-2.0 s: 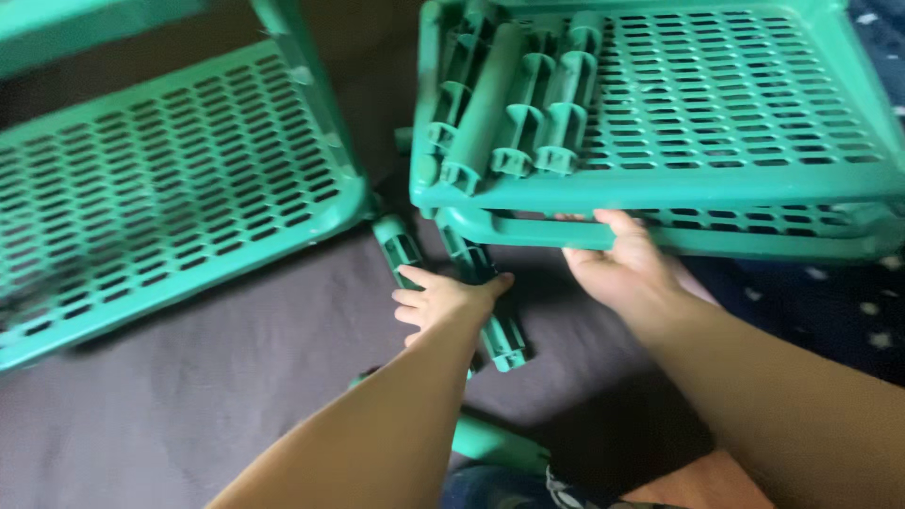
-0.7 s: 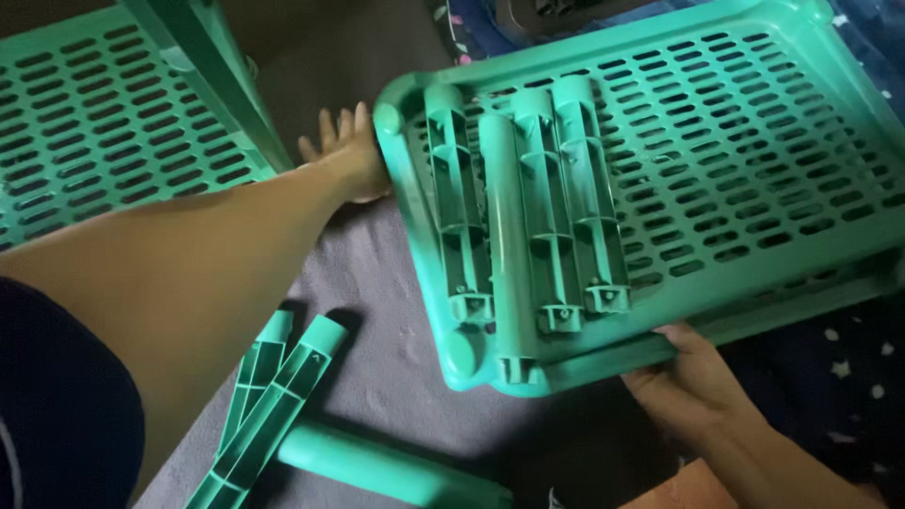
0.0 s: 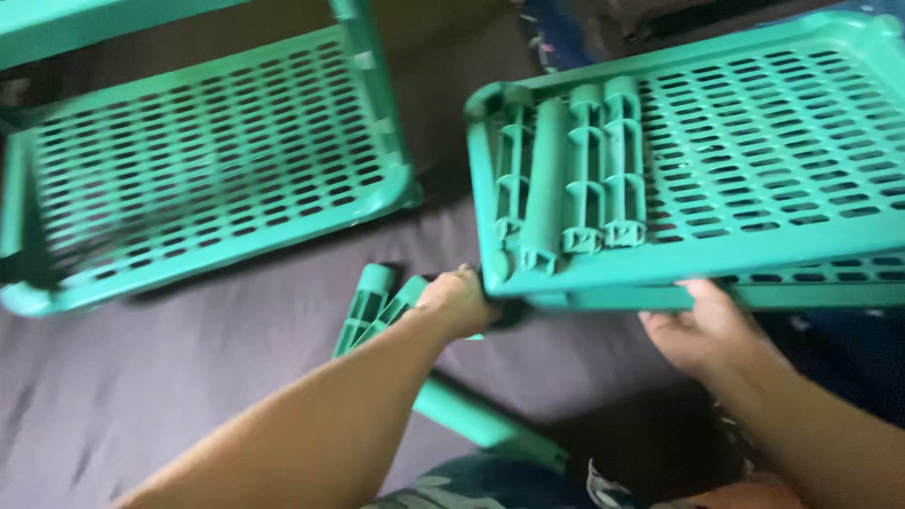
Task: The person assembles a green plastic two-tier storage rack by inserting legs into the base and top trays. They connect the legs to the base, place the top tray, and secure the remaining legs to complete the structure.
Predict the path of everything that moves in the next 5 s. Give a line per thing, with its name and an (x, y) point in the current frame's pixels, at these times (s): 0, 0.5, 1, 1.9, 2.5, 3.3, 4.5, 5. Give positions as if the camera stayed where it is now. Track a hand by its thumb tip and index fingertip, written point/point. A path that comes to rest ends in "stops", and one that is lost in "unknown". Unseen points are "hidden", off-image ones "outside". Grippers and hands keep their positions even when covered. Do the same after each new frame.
green two-tier plastic rack: (205, 148) (205, 148) (205, 148) (205, 148) (95, 117) (79, 180) (104, 145) (98, 150)
pair of stacked green trays: (700, 170) (653, 220) (648, 243) stops
green plastic rack leg: (488, 424) (488, 424) (454, 479) outside (365, 299) outside outside outside
green plastic rack leg: (488, 308) (342, 319) (355, 367) (472, 344) stops
left hand: (495, 306)/(464, 285) (360, 421)/(328, 392) (356, 507)/(324, 459) outside outside outside (399, 73)/outside (400, 81)/(382, 3)
right hand: (679, 273)/(664, 279) (648, 290)/(617, 309) (503, 473)/(504, 430) (456, 484)/(392, 471) (492, 276)/(451, 218) outside outside outside

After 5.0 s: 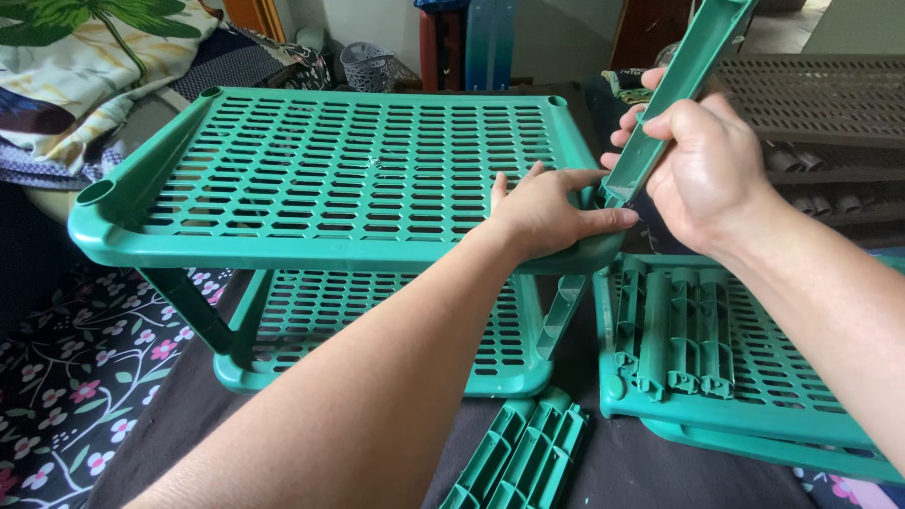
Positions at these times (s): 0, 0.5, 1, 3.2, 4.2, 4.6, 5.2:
green two-tier plastic rack: (353, 233) (352, 234) (355, 232) (336, 234) (376, 240) (356, 210) (349, 124)
green plastic rack leg: (672, 92) (661, 95) (659, 100) (681, 90) (715, 103) (733, 109) (637, 170)
left hand: (637, 229)/(602, 183) (641, 229)/(604, 183) (642, 218)/(605, 178) (689, 162)/(688, 146) (327, 289)/(362, 351) (335, 228)/(310, 188) (359, 206)/(335, 172)
right hand: (656, 123)/(647, 81) (644, 136)/(633, 88) (639, 138)/(625, 95) unknown

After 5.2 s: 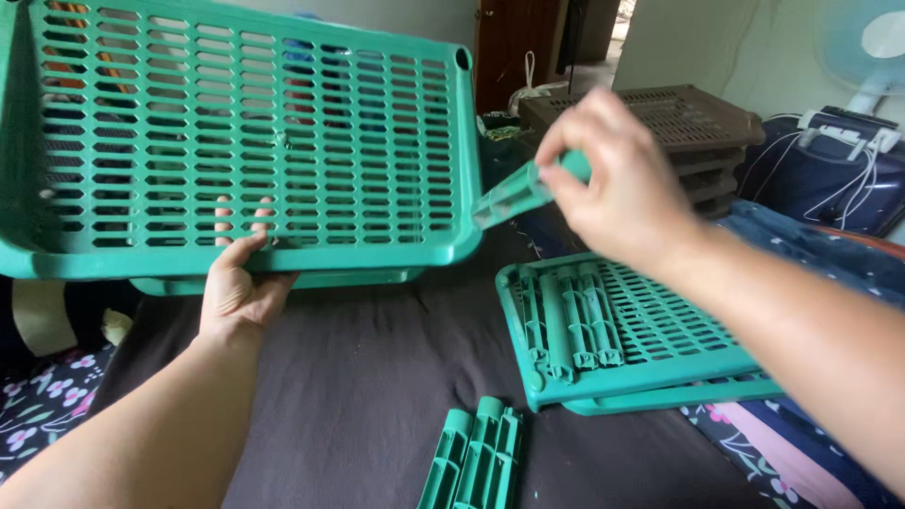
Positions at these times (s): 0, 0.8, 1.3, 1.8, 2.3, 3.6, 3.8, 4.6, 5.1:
green two-tier plastic rack: (240, 156) (218, 208) (203, 214) (207, 215) (214, 216) (236, 237) (244, 241) (237, 250) (240, 267)
green plastic rack leg: (530, 188) (494, 256) (501, 268) (500, 276) (502, 281) (527, 338) stops
green plastic rack leg: (506, 462) (506, 462) (506, 462) (506, 462) (506, 462) (506, 462) (506, 462) (524, 471) (641, 416)
left hand: (261, 241)/(226, 207) (344, 293)/(312, 186) (336, 310)/(322, 208) (330, 309)/(321, 210) (338, 296)/(320, 198) (325, 192)/(283, 91) (333, 193)/(290, 97) (337, 195)/(294, 98) (333, 210)/(287, 110)
right hand: (542, 175)/(554, 161) (513, 253)/(524, 240) (520, 241)/(515, 211) (514, 256)/(499, 260) (522, 268)/(506, 279) (509, 400)/(502, 396) (496, 484)/(469, 460) (543, 472)/(523, 461) (641, 387)/(622, 391)

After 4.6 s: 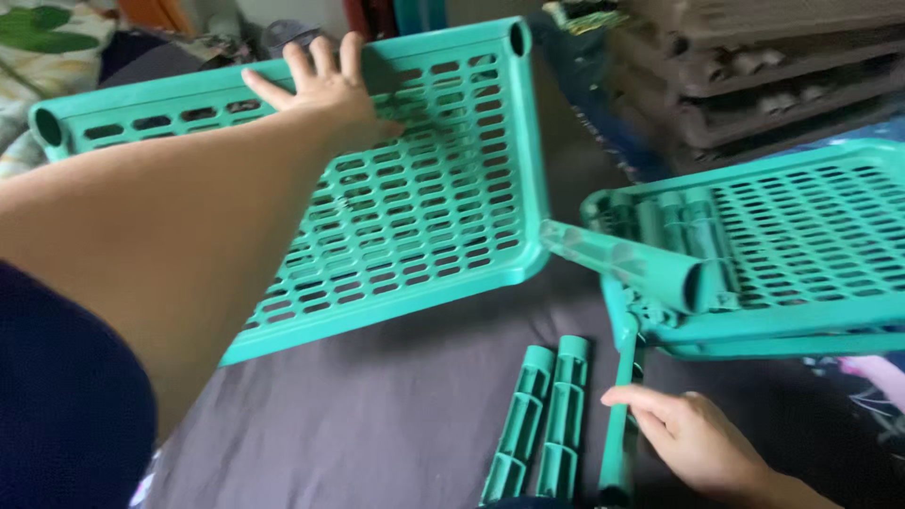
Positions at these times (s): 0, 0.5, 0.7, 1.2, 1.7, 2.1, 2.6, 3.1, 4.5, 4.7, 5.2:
green two-tier plastic rack: (318, 198) (322, 214) (326, 220) (321, 228) (331, 229) (328, 233) (311, 252) (300, 260) (330, 235) (337, 238) (331, 233)
green plastic rack leg: (621, 410) (818, 388) (854, 312) (721, 283) (692, 221) (709, 168) (782, 273) (901, 421) hidden hidden hidden
left hand: (405, 133)/(352, 30) (403, 149)/(346, 45) (410, 159)/(352, 52) (411, 173)/(352, 68) (414, 174)/(353, 68) (410, 181)/(351, 78) (430, 225)/(373, 165) (444, 255)/(385, 212) (578, 169)/(550, 180) (562, 155)/(558, 191) (566, 161)/(549, 177)
right hand: (640, 412)/(616, 400) (767, 325)/(740, 330) (744, 288)/(731, 255) (637, 257)/(631, 247) (626, 245)/(618, 213) (673, 213)/(645, 148) (685, 281)/(673, 211) (685, 333)/(672, 263) (679, 372)/(661, 296) (678, 375)/(662, 298) (691, 344)/(666, 301)

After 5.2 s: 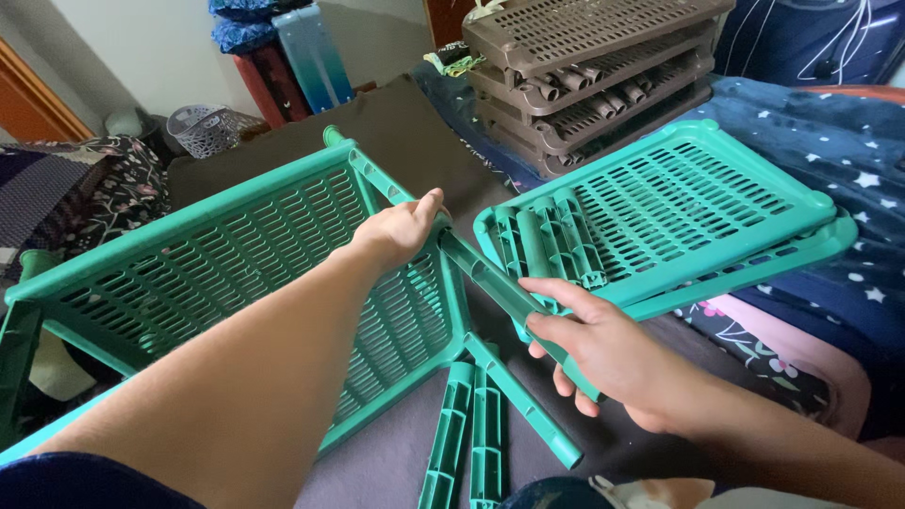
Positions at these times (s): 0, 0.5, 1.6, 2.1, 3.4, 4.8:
green plastic rack leg: (519, 308) (525, 305) (517, 305) (517, 306) (518, 302) (526, 290)
left hand: (436, 196)/(436, 210) (450, 246)/(443, 216) (450, 245)/(447, 218) (450, 245)/(447, 221) (463, 262)/(468, 212) (437, 259)/(447, 209)
right hand: (528, 318)/(521, 290) (530, 314)/(522, 292) (523, 327)/(517, 322) (522, 327)/(519, 326) (519, 356)/(526, 303) (532, 344)/(536, 327)

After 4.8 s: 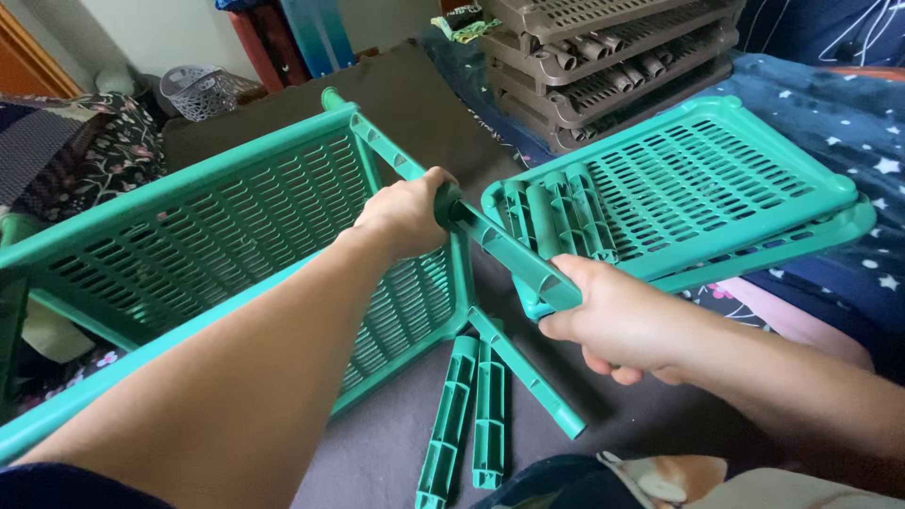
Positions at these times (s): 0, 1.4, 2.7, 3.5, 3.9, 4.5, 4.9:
green two-tier plastic rack: (247, 269) (237, 265) (240, 258) (232, 282) (215, 281) stops
green plastic rack leg: (530, 269) (571, 344) (491, 444) stops
green plastic rack leg: (491, 410) (491, 410) (471, 406) (464, 322) (512, 277) (502, 260) (504, 245)
left hand: (437, 237)/(448, 186) (401, 215)/(412, 170) (436, 260)/(414, 173) (465, 249)/(466, 248) (453, 184)/(398, 130) (462, 244)/(402, 177) (469, 239)/(402, 177)
right hand: (533, 324)/(537, 308) (485, 277)/(496, 285) (474, 427)/(500, 412) (479, 274)/(490, 220) (518, 291)/(531, 303) (517, 285)/(531, 287) (517, 271)/(536, 276)

